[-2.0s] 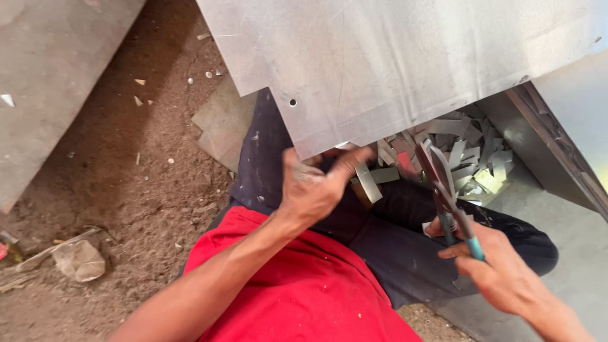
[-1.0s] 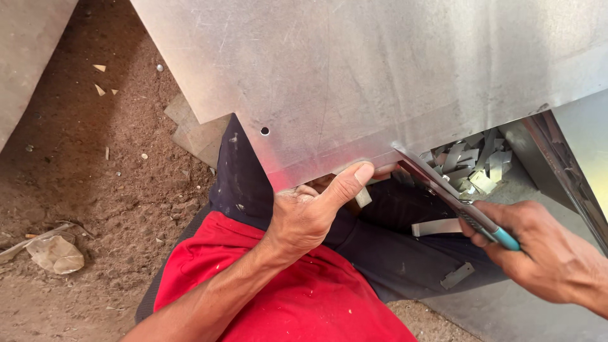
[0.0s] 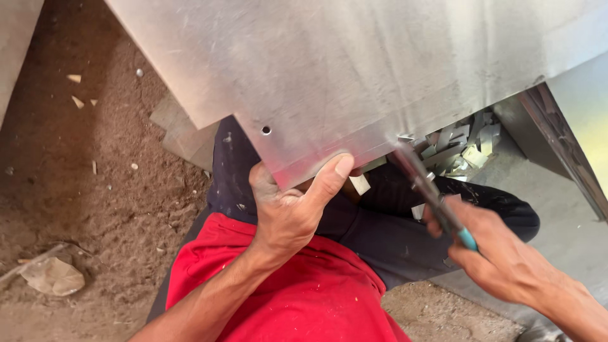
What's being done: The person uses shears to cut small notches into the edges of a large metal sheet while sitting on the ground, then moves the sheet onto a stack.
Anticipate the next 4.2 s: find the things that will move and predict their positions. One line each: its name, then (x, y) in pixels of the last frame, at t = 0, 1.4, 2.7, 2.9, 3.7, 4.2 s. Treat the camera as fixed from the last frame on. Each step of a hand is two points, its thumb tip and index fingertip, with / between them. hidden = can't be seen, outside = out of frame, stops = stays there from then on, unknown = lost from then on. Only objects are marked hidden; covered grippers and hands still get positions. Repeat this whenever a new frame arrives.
teal-handled metal shears: (434, 198) (414, 211) hidden hidden hidden hidden
notched silver metal sheet: (351, 66) (375, 79) outside outside outside hidden
left hand: (342, 169)/(343, 158) (325, 189)/(328, 173) (382, 225)/(380, 212) (375, 209)/(380, 201) (460, 42)/(445, 65) unknown
right hand: (454, 250)/(435, 224) (420, 266)/(406, 241) (407, 259)/(408, 242) (400, 239)/(398, 215) outside outside

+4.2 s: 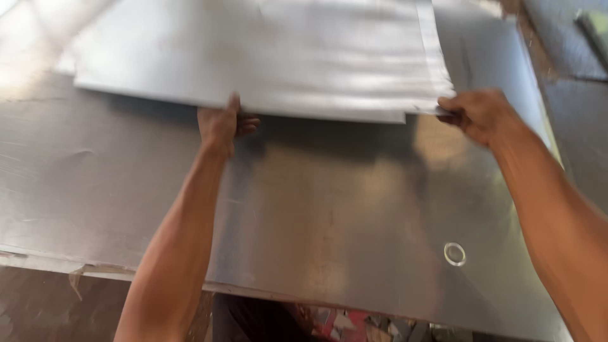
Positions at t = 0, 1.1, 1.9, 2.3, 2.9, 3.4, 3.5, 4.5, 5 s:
large metal sheet with ring dent: (295, 199) (295, 199) (295, 199) (295, 199) (369, 198) (379, 222) (377, 226) (368, 231) (398, 239)
left hand: (238, 88)/(244, 103) (267, 283)/(265, 274) outside/(365, 320) (310, 323)/(321, 307) (349, 307)/(352, 300) outside/(445, 336) outside/(460, 327) (403, 333)/(459, 314) (414, 318)/(487, 321)
right hand: (444, 98)/(444, 99) outside/(435, 321) outside outside (547, 300)/(566, 289) outside outside (516, 332)/(498, 325) outside

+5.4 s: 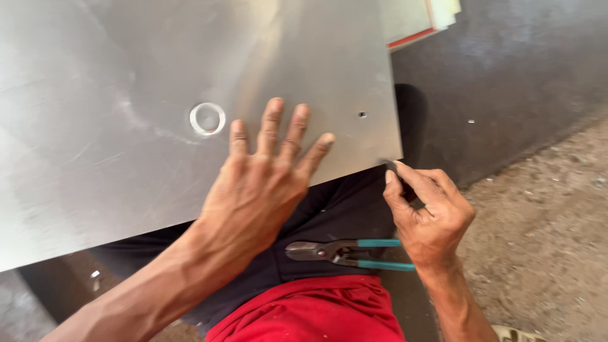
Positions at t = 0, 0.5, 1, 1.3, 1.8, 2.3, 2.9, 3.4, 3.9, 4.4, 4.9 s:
teal-handled metal shears: (344, 253) (344, 253) (344, 253) (344, 253) (367, 251) (381, 232) (276, 248) (283, 236) (369, 239) (374, 228) (352, 218)
large metal sheet with ring dent: (195, 105) (199, 105) (202, 111) (194, 123) (165, 166) (135, 208) (86, 250) (129, 225) (203, 165) (242, 152) (218, 155)
small dark notched metal gauge: (396, 173) (452, 176) hidden hidden hidden (405, 161) stops
left hand: (275, 180)/(328, 129) (276, 186)/(329, 134) (278, 188)/(330, 136) (287, 196)/(321, 148) (255, 209)/(265, 201) (171, 298)/(170, 278) (165, 305)/(181, 293) (153, 308)/(163, 293) (306, 195)/(312, 188) (332, 183)/(333, 175) (303, 195)/(307, 194)
right hand: (383, 169)/(389, 158) (464, 168)/(443, 148) (352, 186)/(361, 178) (397, 194)/(411, 164) (392, 286)/(393, 276) (396, 278)/(387, 263) (315, 276)/(294, 248) (323, 256)/(321, 247) (377, 304)/(348, 267) (373, 276)/(350, 248) (339, 258)/(332, 253)

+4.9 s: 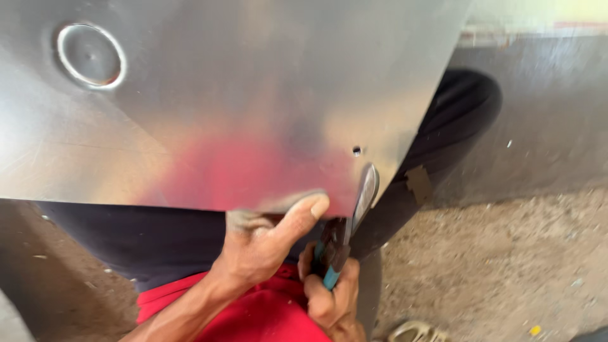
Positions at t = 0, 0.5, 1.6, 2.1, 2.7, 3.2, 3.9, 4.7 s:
teal-handled metal shears: (346, 233) (333, 222) (404, 250) (411, 251) (426, 240) (367, 279) (128, 329) (165, 302)
large metal sheet with ring dent: (223, 100) (190, 78) (188, 58) (318, 45) (356, 61) (169, 82) (34, 150) (87, 130)
left hand: (317, 207)/(321, 207) (298, 213)/(301, 216) (360, 178)/(359, 172) (439, 187)/(439, 181) (453, 194)/(451, 184) (325, 200)/(328, 185) (122, 280)/(112, 232) (128, 274)/(123, 236)
right hand: (315, 277)/(307, 263) (302, 258)/(303, 251) (379, 278)/(372, 270) (353, 290)/(340, 249) (370, 279)/(359, 264) (361, 313)/(349, 294) (301, 311)/(283, 252) (306, 285)/(303, 269)

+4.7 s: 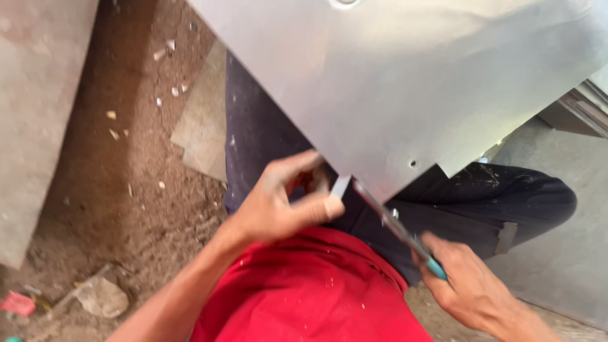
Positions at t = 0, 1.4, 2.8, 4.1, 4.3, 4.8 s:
teal-handled metal shears: (399, 230) (467, 276) (456, 240) (450, 277) (486, 294) (534, 249)
large metal sheet with ring dent: (394, 76) (479, 111) (476, 93) (490, 110) (484, 90) (301, 7)
left hand: (333, 197)/(340, 166) (483, 238)/(488, 208) (458, 163)/(452, 158) (504, 236)/(511, 208) (445, 227)/(456, 169) (218, 61)/(228, 57)
right hand: (428, 269)/(422, 256) (431, 319)/(420, 306) (456, 299)/(448, 292) (413, 305)/(408, 301) (454, 326)/(443, 302) (479, 260)/(473, 242)

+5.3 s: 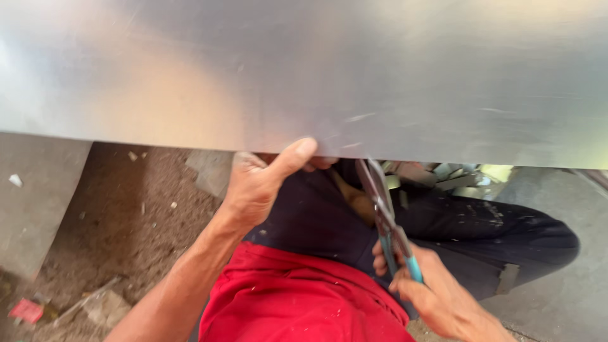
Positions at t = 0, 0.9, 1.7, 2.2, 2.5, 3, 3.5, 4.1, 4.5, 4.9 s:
teal-handled metal shears: (389, 226) (412, 237) (446, 212) (413, 298) stops
large metal sheet with ring dent: (304, 76) (319, 97) (317, 82) (350, 74) (331, 72) (277, 126) (282, 72) (423, 42) (412, 0) (414, 5)
small dark notched metal gauge: (507, 278) (507, 278) (507, 278) (507, 278) (442, 168) hidden hidden (490, 196) (499, 166) (519, 203)
left hand: (304, 151)/(317, 149) (403, 181)/(404, 174) (432, 142)/(428, 149) (401, 250)/(426, 222) (141, 131)/(129, 128) (106, 251)/(100, 236) (187, 217)/(186, 209) (419, 215)/(410, 233) (417, 208)/(407, 222) (414, 205)/(398, 227)
right hand: (396, 286)/(374, 247) (390, 298)/(376, 265) (468, 261)/(476, 251) (424, 304)/(434, 286) (499, 165)/(493, 162) (433, 230)/(431, 243) (541, 218)/(539, 214) (543, 224)/(554, 220) (549, 232)/(537, 229) (595, 238)/(580, 218)

